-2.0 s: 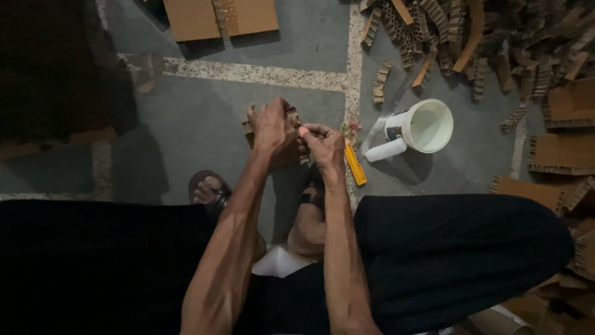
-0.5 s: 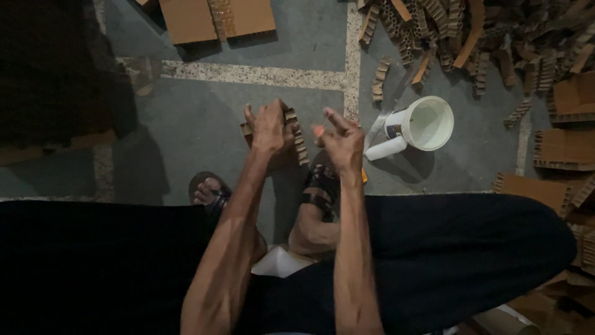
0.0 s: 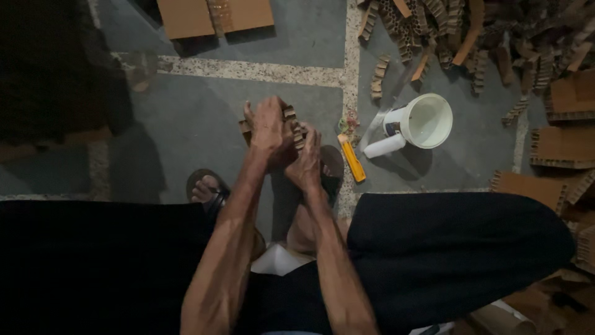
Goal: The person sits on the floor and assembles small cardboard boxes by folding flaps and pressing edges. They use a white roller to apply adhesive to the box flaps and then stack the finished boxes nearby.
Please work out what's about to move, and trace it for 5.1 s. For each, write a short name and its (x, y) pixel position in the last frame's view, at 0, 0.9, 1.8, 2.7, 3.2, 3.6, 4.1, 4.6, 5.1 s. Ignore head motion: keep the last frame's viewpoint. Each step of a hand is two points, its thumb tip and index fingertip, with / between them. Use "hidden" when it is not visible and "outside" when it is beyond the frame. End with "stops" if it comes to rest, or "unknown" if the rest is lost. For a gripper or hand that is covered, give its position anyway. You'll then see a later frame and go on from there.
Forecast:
three-panel honeycomb cardboard corner box: (275, 136) (276, 139) (275, 144) (273, 144) (292, 155) (295, 217) (284, 241) (279, 241) (283, 231)
left hand: (289, 123)/(283, 110) (292, 126)/(285, 106) (222, 131)/(217, 126) (309, 146)/(284, 138) (273, 159)/(263, 143) (276, 206)/(267, 206) (283, 220)/(276, 217) (279, 210)/(277, 212) (276, 206)/(272, 207)
right hand: (290, 151)/(303, 122) (294, 129)/(294, 106) (282, 143)/(293, 110) (314, 138)/(310, 123) (343, 135)/(345, 131) (368, 305)/(317, 147) outside/(290, 181) (268, 331)/(282, 171) (284, 332)/(321, 190)

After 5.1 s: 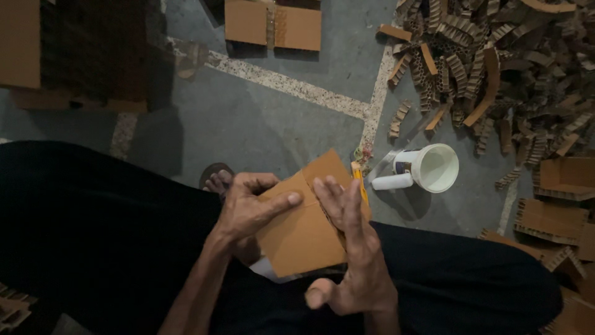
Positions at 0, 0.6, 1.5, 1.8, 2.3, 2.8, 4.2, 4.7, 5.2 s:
three-panel honeycomb cardboard corner box: (307, 216) (311, 214) (312, 205) (314, 221) (302, 229) (299, 229) (299, 229) (304, 226) (315, 217)
left hand: (297, 197)/(290, 199) (299, 195)/(292, 199) (300, 188)/(291, 188) (310, 200)/(300, 200) (312, 200)/(299, 202) (308, 195)/(298, 201) (308, 194)/(297, 201) (310, 196)/(298, 199) (302, 189)/(298, 194)
right hand: (309, 297)/(361, 179) (334, 292)/(380, 195) (375, 274)/(392, 197) (342, 285)/(378, 177) (314, 283)/(351, 177) (305, 275)/(341, 179) (311, 272)/(344, 176) (348, 248)/(374, 177) (385, 254)/(395, 193)

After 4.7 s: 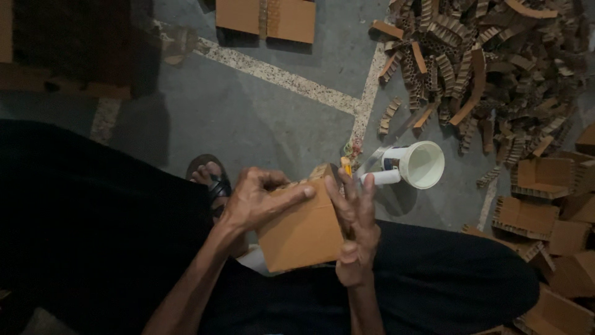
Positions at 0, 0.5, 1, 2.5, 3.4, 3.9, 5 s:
three-panel honeycomb cardboard corner box: (301, 221) (312, 212) (318, 211) (302, 134) (321, 172) (319, 186) (322, 192)
left hand: (308, 192)/(295, 194) (300, 183)/(295, 189) (302, 184)/(298, 192) (282, 141)/(283, 133) (291, 170)/(288, 171) (291, 173)/(295, 175) (302, 179)/(300, 182)
right hand: (348, 243)/(373, 173) (383, 250)/(393, 189) (369, 244)/(373, 201) (294, 208)/(302, 196) (319, 203)/(344, 160) (349, 199)/(346, 178) (346, 212)/(403, 150)

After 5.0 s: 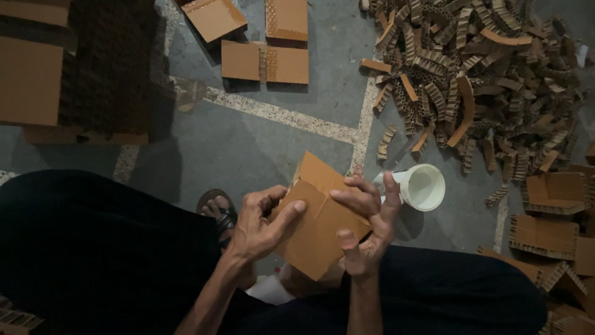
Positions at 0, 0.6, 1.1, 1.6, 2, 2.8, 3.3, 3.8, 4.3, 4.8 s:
three-panel honeycomb cardboard corner box: (319, 215) (317, 217) (301, 191) (330, 178) hidden hidden hidden hidden hidden hidden
three-panel honeycomb cardboard corner box: (275, 50) (275, 50) (275, 50) (275, 50) (275, 50) (262, 68) (257, 160) (262, 154) (269, 149) (273, 148)
left hand: (300, 204)/(300, 207) (300, 202)/(297, 212) (271, 179)/(282, 179) (262, 173)/(280, 189) (277, 173)/(288, 172) (281, 191)/(277, 187) (277, 191)/(236, 194) (275, 192)/(235, 189) (262, 127)/(234, 106) (268, 146)/(279, 141)
right hand: (339, 231)/(388, 171) (351, 223)/(380, 193) (397, 211)/(420, 178) (360, 187)/(369, 184) (460, 131)/(466, 112) (271, 139)/(291, 94) (302, 171)/(328, 146) (293, 177)/(308, 160) (291, 176)/(305, 163) (290, 173)/(304, 163)

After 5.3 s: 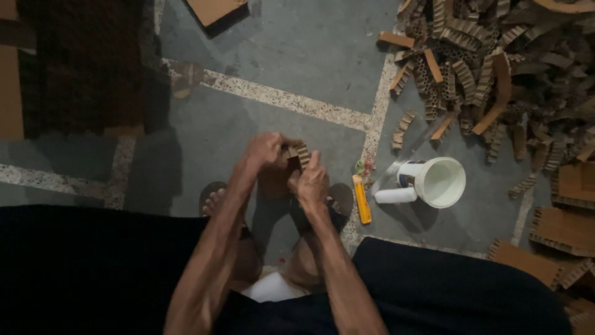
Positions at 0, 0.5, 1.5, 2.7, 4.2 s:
three-panel honeycomb cardboard corner box: (282, 167) (291, 171) (303, 165) (293, 179) (297, 174)
left hand: (281, 155)/(292, 141) (287, 154)/(296, 139) (290, 135)/(292, 117) (301, 145)/(303, 129) (295, 142)/(300, 128)
right hand: (296, 168)/(310, 159) (297, 166)/(310, 152) (375, 136)/(377, 140) (327, 142)/(324, 141) (335, 161)/(324, 158)

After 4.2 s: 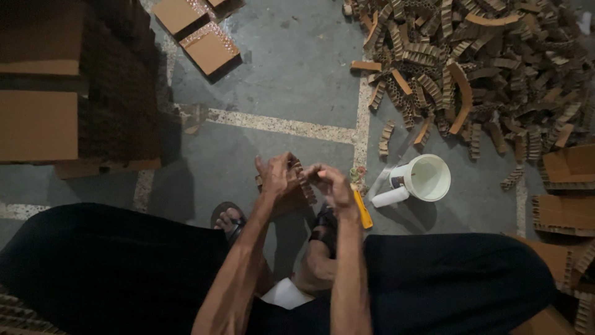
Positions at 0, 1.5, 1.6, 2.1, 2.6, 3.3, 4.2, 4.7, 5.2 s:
left hand: (288, 166)/(290, 153) (298, 173)/(291, 159) (301, 178)/(290, 160) (277, 173)/(263, 162) (258, 177)/(252, 172) (276, 173)/(275, 169) (316, 157)/(316, 151) (262, 174)/(254, 172) (261, 174)/(258, 176)
right hand: (322, 174)/(312, 172) (299, 174)/(297, 152) (295, 171)/(297, 159) (289, 187)/(299, 159) (287, 188)/(300, 164) (288, 189)/(297, 164) (299, 185)/(304, 170) (283, 192)/(296, 166) (291, 195)/(310, 174)

